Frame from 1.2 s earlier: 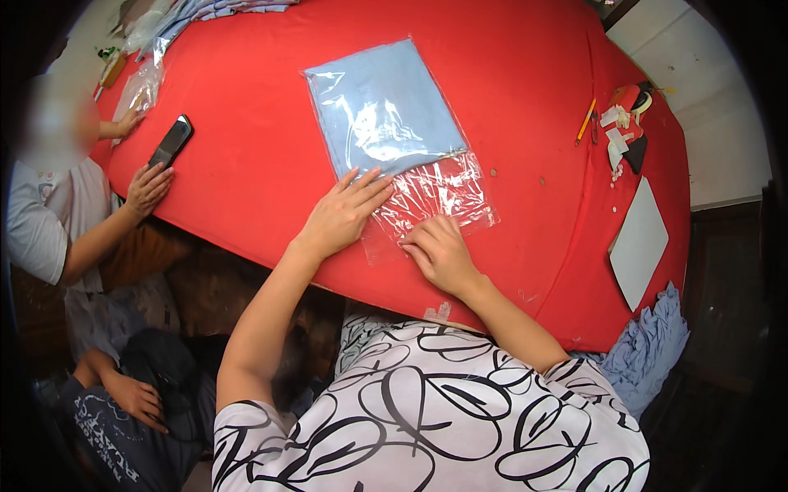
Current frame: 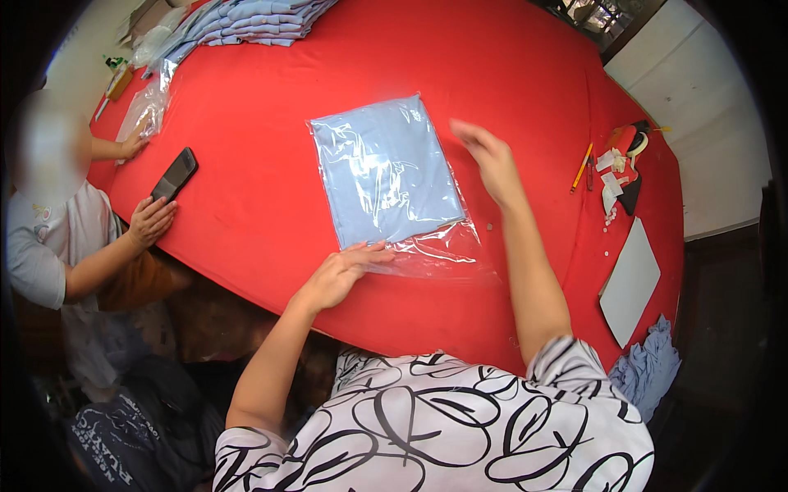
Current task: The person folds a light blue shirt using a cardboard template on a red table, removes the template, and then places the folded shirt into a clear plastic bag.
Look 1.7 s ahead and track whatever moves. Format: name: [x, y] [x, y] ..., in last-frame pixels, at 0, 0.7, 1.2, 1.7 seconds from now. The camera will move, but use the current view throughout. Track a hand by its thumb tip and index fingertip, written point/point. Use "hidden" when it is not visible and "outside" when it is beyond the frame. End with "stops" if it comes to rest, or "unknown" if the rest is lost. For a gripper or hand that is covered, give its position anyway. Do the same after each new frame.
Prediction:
light blue shirt in clear plastic bag: [387, 173] [385, 183] [387, 181] [382, 212]
left hand: [361, 273]/[391, 257] [342, 219]/[338, 212] [353, 223]/[342, 198] [384, 281]/[361, 248]
right hand: [474, 148]/[455, 130] [454, 186]/[451, 193] [417, 206]/[419, 180] [395, 269]/[393, 244]

